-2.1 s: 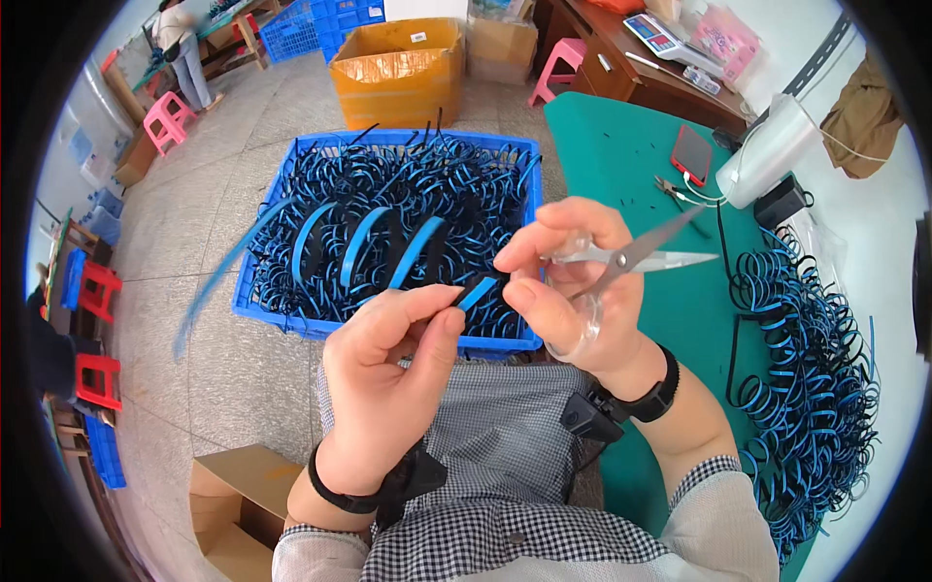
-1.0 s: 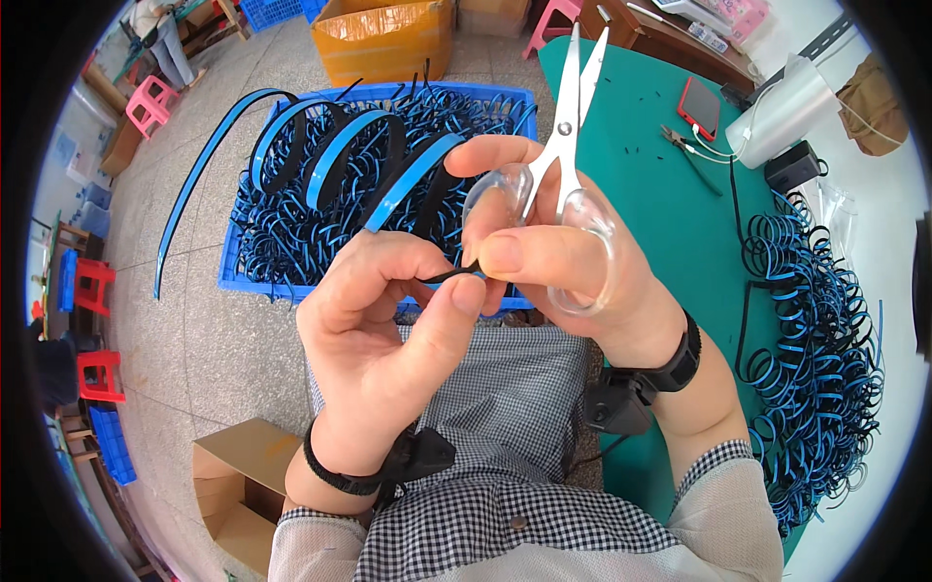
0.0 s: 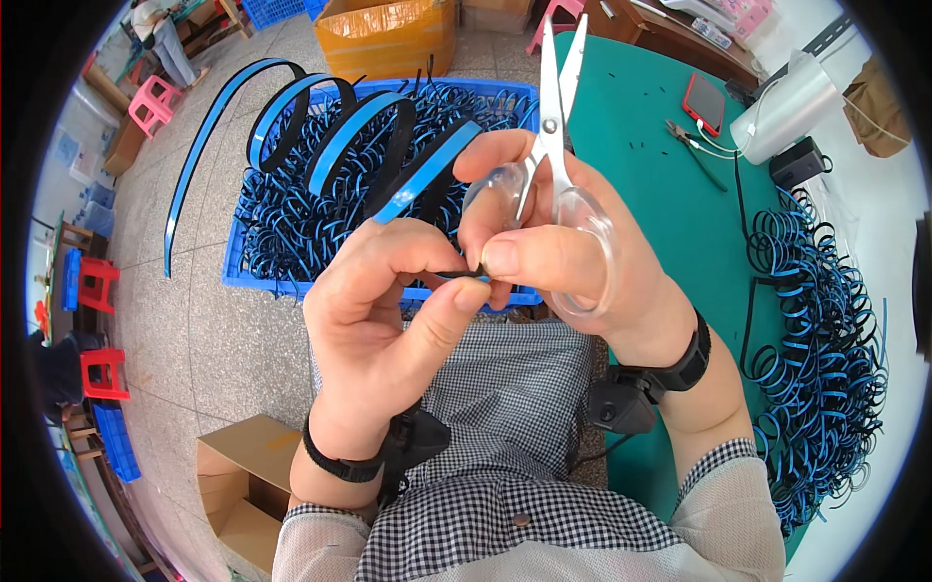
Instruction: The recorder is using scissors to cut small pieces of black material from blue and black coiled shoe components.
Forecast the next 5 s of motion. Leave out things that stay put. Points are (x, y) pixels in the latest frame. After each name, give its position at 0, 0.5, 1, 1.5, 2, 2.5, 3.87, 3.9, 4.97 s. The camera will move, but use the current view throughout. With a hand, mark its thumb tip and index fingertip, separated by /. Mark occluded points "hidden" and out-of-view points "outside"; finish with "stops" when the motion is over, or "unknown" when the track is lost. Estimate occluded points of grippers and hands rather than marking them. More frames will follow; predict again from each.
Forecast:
scissors with clear handles: (550, 127) (537, 132) (570, 131) (463, 253) (463, 260) (480, 255) (578, 126) (576, 130) (472, 253)
blue and black coiled strip: (352, 143) (353, 147) (332, 139) (287, 143) (304, 140) (306, 140) (343, 144) (339, 145) (320, 138)
left hand: (478, 290)/(454, 268) (470, 293)/(452, 269) (431, 275)/(418, 258) (400, 274)/(381, 261) (408, 279)/(388, 259) (411, 264)/(394, 248) (459, 251)/(438, 234) (450, 252)/(431, 236) (420, 270)/(410, 253)
right hand: (500, 249)/(463, 169) (492, 254)/(456, 181) (491, 272)/(460, 164) (444, 323)/(418, 202) (450, 337)/(428, 221) (454, 338)/(429, 237) (494, 236)/(476, 116) (491, 253)/(475, 122) (458, 333)/(439, 230)

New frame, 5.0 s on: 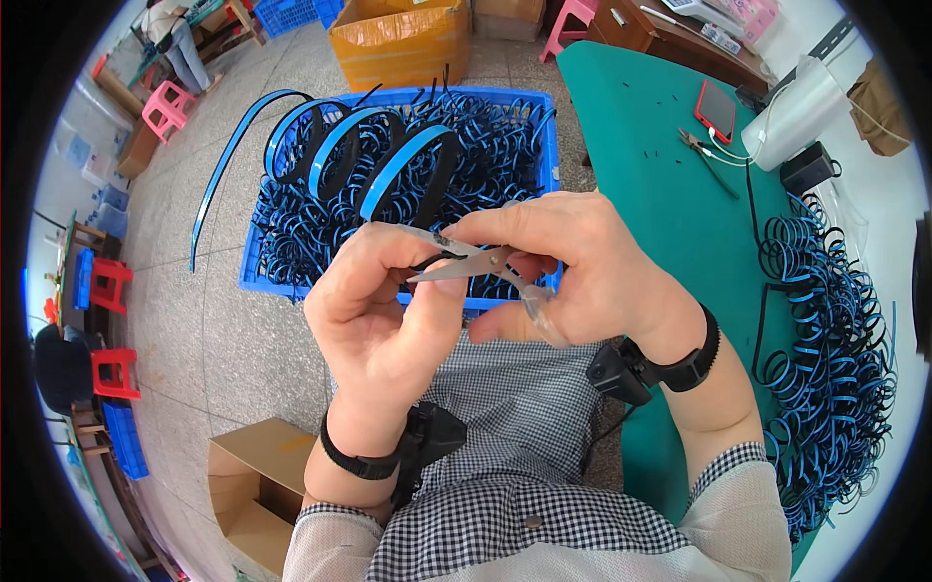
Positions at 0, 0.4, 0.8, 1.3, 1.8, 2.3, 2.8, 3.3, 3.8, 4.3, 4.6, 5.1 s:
scissors with clear handles: (495, 260) (490, 257) (578, 172) (584, 131) (580, 216) (767, 304) (909, 375) (538, 169) (586, 167) (614, 141) (614, 139) (591, 153)
blue and black coiled strip: (349, 148) (345, 148) (362, 170) (399, 160) (418, 167) (738, 246) hidden hidden hidden hidden hidden hidden
blue and black coiled strip: hidden hidden hidden hidden hidden hidden hidden hidden hidden hidden (455, 112) (404, 164)
left hand: (446, 277)/(436, 260) (443, 270)/(424, 257) (461, 264)/(445, 251) (512, 268)/(487, 250) (487, 261)/(472, 245) (648, 319)/(666, 274) (580, 313)/(598, 291) (474, 260)/(473, 255) (489, 185)/(488, 188) (494, 122)/(495, 103) (460, 142)/(460, 122) (417, 206)/(408, 199)
right hand: (481, 337)/(464, 238) (489, 334)/(470, 243) (503, 281)/(485, 173) (539, 240)/(495, 146) (518, 245)/(486, 152) (743, 318)/(780, 250) unknown

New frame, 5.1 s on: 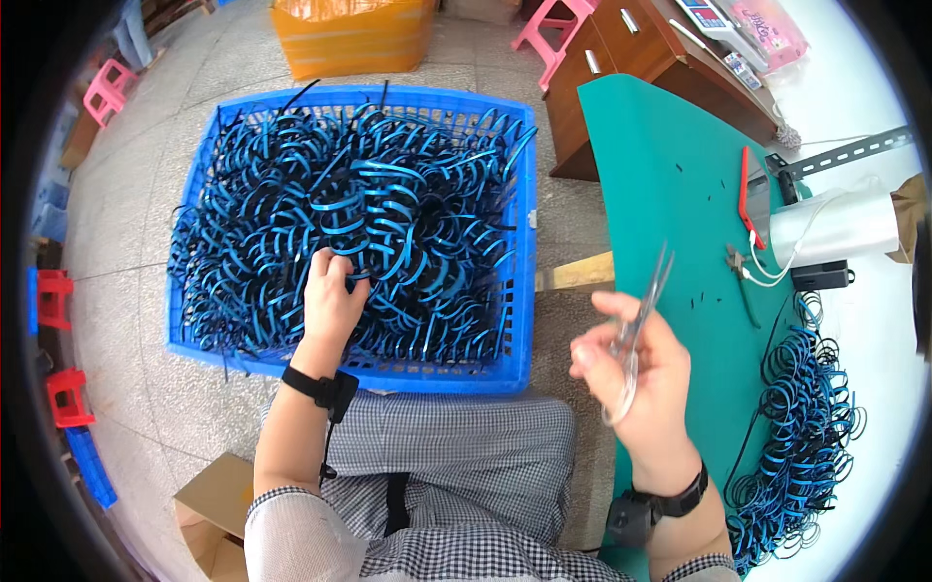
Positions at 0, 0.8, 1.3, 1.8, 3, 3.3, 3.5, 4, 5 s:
scissors with clear handles: (638, 323) (603, 309) (590, 310) (583, 304) (537, 452) (518, 537) (501, 550) (496, 559) (498, 571)
blue and black coiled strip: (341, 218) (325, 262) (307, 250) (265, 250) (456, 313) (419, 346) (403, 329) (385, 352) (364, 357)
left hand: (360, 278)/(347, 271) (353, 307)/(345, 295) (332, 299)/(300, 284) (252, 269)/(228, 258) (393, 409)/(378, 370) (328, 507)/(359, 459) outside/(394, 550) outside/(460, 578) outside
right hand: (576, 356)/(598, 302) (547, 345)/(566, 296) (545, 340)/(564, 299) (539, 337)/(557, 294) (521, 439)/(536, 443) (512, 505)/(510, 531) (505, 513)/(495, 538) (499, 518)/(489, 544) (504, 532)/(493, 555)

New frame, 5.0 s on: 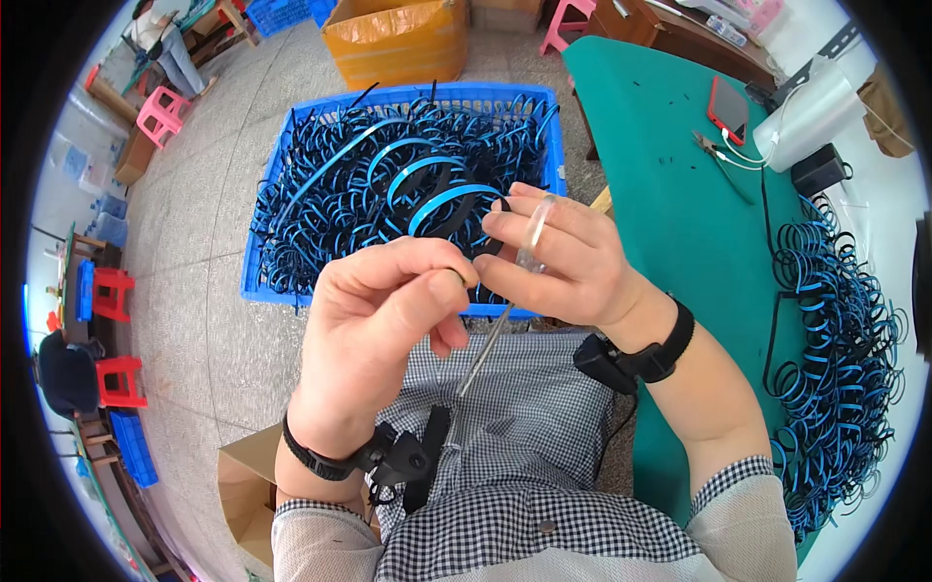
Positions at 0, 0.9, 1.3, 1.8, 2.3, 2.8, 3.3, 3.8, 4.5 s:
scissors with clear handles: (504, 316) hidden hidden (614, 133) (641, 137) (619, 138) (592, 144) (584, 145) (580, 145)
blue and black coiled strip: (425, 183) (834, 273) (822, 387) hidden hidden hidden hidden hidden hidden
blue and black coiled strip: hidden hidden hidden hidden (417, 186) (389, 179) (378, 143) (377, 143) (371, 149)
left hand: (448, 277)/(468, 270) (829, 365)/(855, 331) (772, 225)/(776, 221) (419, 234)/(416, 240) (428, 211)/(424, 196) (385, 203)/(381, 202) (344, 143)/(351, 139) (334, 144)/(345, 140) (308, 155)/(328, 144)
right hand: (508, 268)/(493, 263) (577, 157)/(577, 162) (571, 118)/(568, 119) (581, 126)/(585, 123) (599, 140)/(607, 136) (579, 140)/(588, 130) (555, 158)/(568, 145) stops

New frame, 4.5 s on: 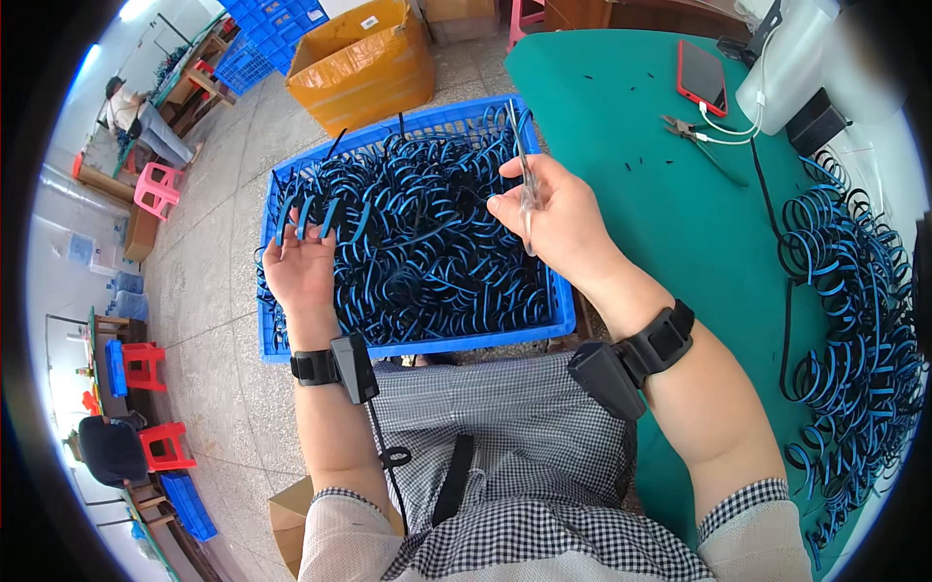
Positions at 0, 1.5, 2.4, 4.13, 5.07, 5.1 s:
scissors with clear handles: (526, 175) (520, 176) (514, 168) (467, 179) (519, 186) (514, 185)
blue and black coiled strip: (332, 218) (347, 245) (352, 225) hidden hidden hidden
left hand: (275, 239)/(289, 226) (445, 295)/(441, 274) (420, 291)/(422, 273) (388, 274)/(386, 271) (424, 240)/(431, 241) (420, 241)/(426, 241)
right hand: (494, 203)/(507, 180) (481, 233)/(464, 190) (486, 213)/(462, 191) (474, 206)/(480, 181) (501, 224)/(509, 201) (503, 224)/(510, 202)

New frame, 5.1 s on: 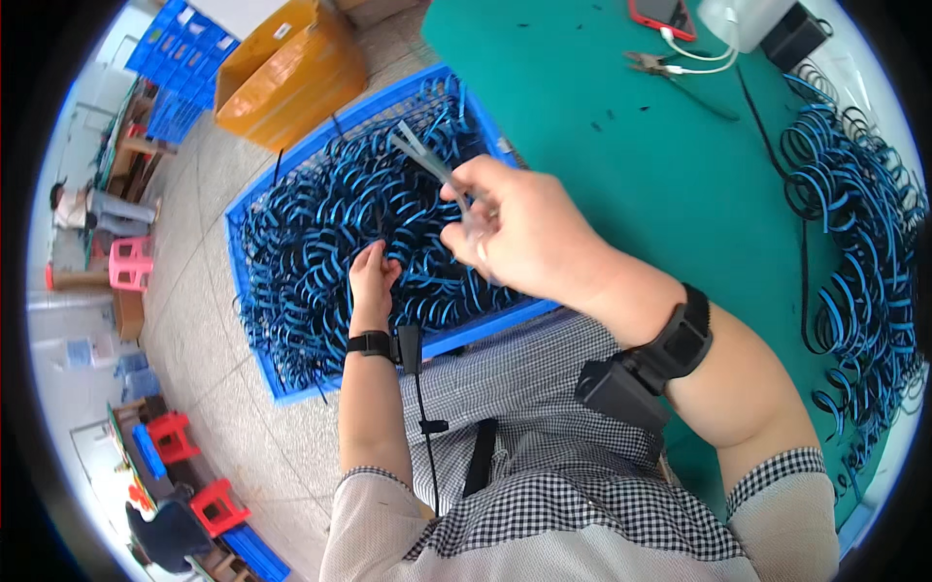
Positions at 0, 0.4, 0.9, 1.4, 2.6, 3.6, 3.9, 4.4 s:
scissors with clear handles: (449, 180) (464, 170) (478, 182) (456, 178) (457, 194) (431, 241) (421, 305) (466, 270)
blue and black coiled strip: hidden hidden (343, 222) (310, 250) (334, 270) (381, 354) (373, 354) (361, 379)
left hand: (376, 249)/(383, 247) (442, 288)/(442, 286) (365, 241)/(357, 231) (305, 265)/(300, 261) (350, 283)/(348, 296) (320, 366)/(297, 337) (341, 369)/(336, 326) (303, 391)/(311, 359)
right hand: (449, 232)/(451, 201) (440, 227)/(445, 192) (456, 236)/(458, 198) (446, 228)/(450, 199) (445, 242)/(445, 207) (400, 324)/(379, 268) (390, 338)/(374, 301) (397, 369)/(368, 310)

